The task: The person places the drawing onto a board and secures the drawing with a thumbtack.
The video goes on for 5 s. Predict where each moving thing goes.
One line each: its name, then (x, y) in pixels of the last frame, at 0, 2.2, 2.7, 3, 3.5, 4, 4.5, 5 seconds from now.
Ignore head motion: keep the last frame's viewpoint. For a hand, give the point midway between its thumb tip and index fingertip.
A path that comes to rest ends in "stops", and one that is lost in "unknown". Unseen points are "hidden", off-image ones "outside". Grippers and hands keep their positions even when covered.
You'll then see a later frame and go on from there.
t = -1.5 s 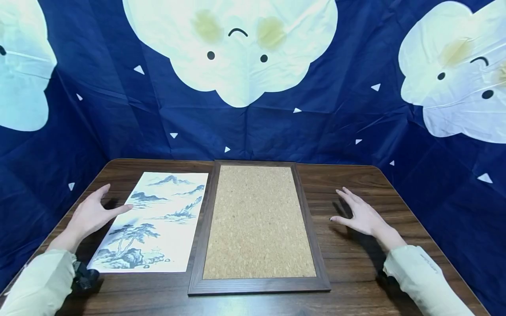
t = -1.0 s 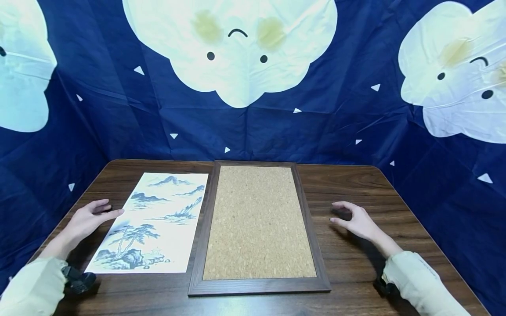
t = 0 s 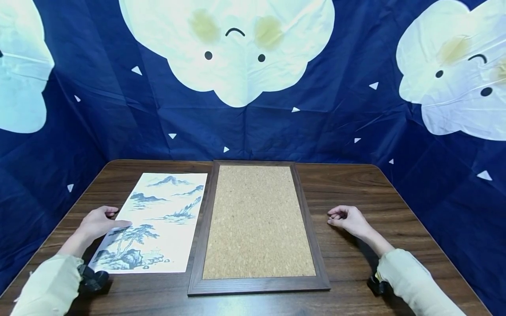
ink landscape drawing on paper: (157, 218) (154, 205) (176, 188) (191, 177) (246, 197) (257, 214) (257, 220) (258, 219)
left hand: (112, 218) (106, 201) unknown

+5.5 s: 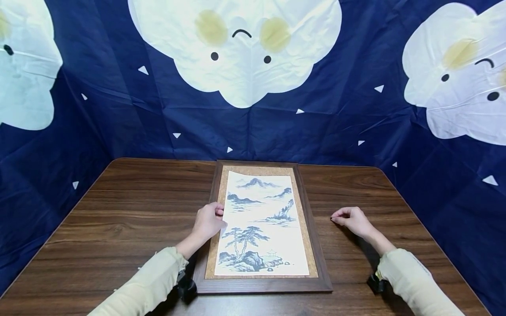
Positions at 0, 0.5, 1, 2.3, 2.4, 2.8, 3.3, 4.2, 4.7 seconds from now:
small thumbtack: (331, 217) (332, 217) (323, 213) (284, 196) (283, 196) (282, 196) (278, 191) (268, 179) (262, 179)
left hand: (217, 217) (207, 208) (194, 219) (199, 222) stops
right hand: (328, 220) (327, 220) (318, 213) (277, 198) (277, 196) (275, 196) (271, 192) (261, 178) (257, 178)

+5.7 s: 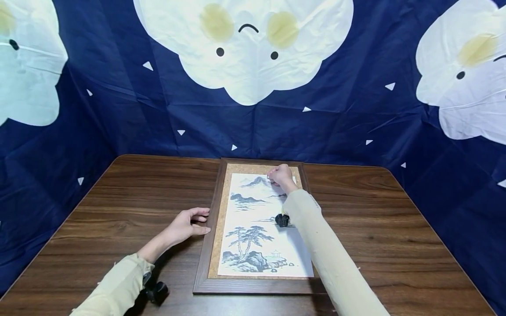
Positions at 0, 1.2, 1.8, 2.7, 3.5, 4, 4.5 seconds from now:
right hand: (263, 176) (263, 176) (263, 177) (262, 177) (263, 174) (286, 182) unknown

